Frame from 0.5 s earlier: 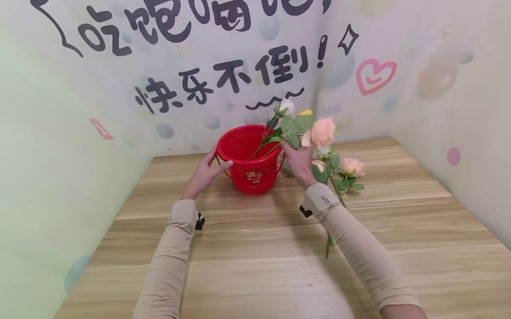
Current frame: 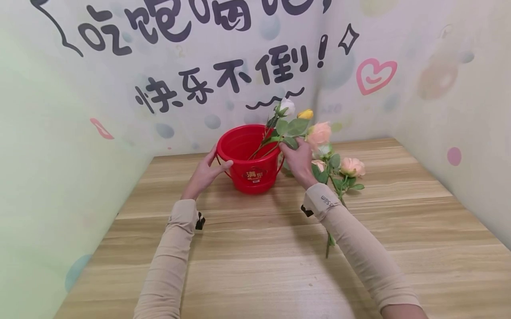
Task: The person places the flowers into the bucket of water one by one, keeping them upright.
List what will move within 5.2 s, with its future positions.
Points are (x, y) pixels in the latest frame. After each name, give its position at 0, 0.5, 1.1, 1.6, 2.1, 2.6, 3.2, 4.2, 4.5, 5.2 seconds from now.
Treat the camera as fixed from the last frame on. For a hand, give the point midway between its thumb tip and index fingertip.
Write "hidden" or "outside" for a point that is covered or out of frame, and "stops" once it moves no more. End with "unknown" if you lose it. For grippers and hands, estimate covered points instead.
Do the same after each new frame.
right hand: (281, 143) (281, 146) (283, 149) (300, 155) (326, 158) (340, 167) (346, 175) (340, 186) stops

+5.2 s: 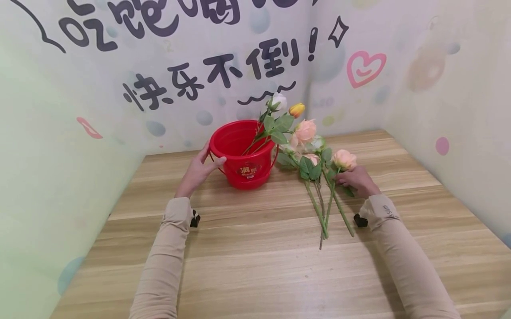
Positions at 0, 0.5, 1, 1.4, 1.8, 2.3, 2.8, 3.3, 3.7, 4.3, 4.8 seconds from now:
peach rose: (345, 159) (349, 149) (361, 134) (366, 125) (359, 113) (344, 112) (338, 112) (339, 110) (347, 110) (343, 112) (333, 114)
right hand: (333, 179) (337, 169) (343, 157) (344, 148) (335, 138) (320, 137) (312, 133) (308, 128) (312, 121) (307, 122) (299, 127)

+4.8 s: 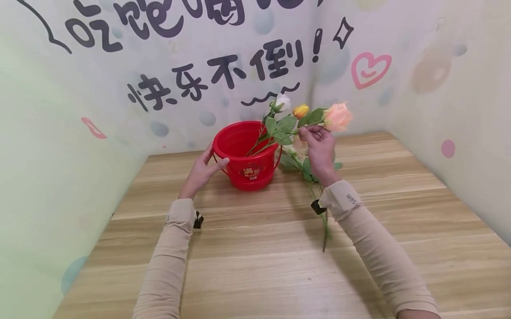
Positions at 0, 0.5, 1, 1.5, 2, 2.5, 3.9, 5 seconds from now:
peach rose: (338, 117) (326, 121) (318, 123) (312, 126) (308, 128) (305, 131) (304, 134) (298, 135)
right hand: (302, 129) (294, 133) (287, 136) (282, 139) (280, 141) (278, 142) (285, 139) (279, 139)

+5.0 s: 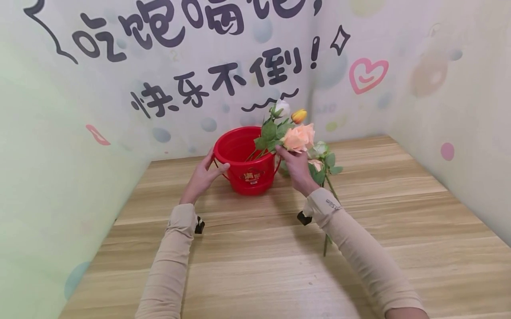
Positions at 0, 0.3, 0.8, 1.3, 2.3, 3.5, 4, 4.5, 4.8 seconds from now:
right hand: (279, 144) (280, 147) (296, 157) (313, 159) (333, 173) (327, 185) stops

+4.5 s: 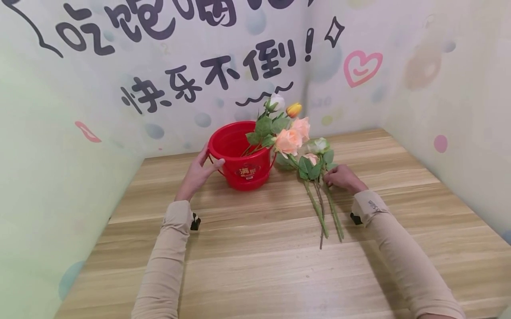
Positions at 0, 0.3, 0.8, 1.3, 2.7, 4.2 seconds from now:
pale green rose: (319, 144) (320, 144) (332, 140) (344, 120) (344, 95) (351, 105)
right hand: (323, 181) (324, 181) (326, 175) (333, 159) (316, 144) (292, 134)

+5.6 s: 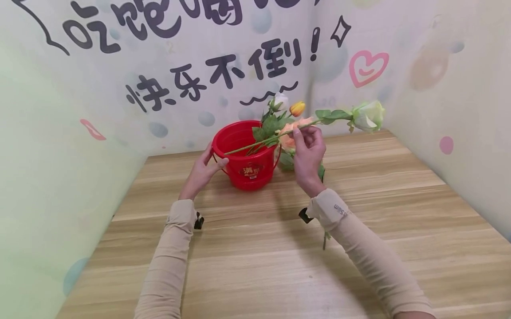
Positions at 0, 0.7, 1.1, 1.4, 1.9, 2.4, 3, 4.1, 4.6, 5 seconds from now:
pale green rose: (368, 115) (365, 113) (359, 111) (353, 110) (342, 108) (331, 108) (327, 114) (320, 126) stops
right hand: (295, 128) (294, 130) (290, 132) (287, 133) (281, 136) (276, 139) (273, 141) (270, 145) (274, 145) (282, 150)

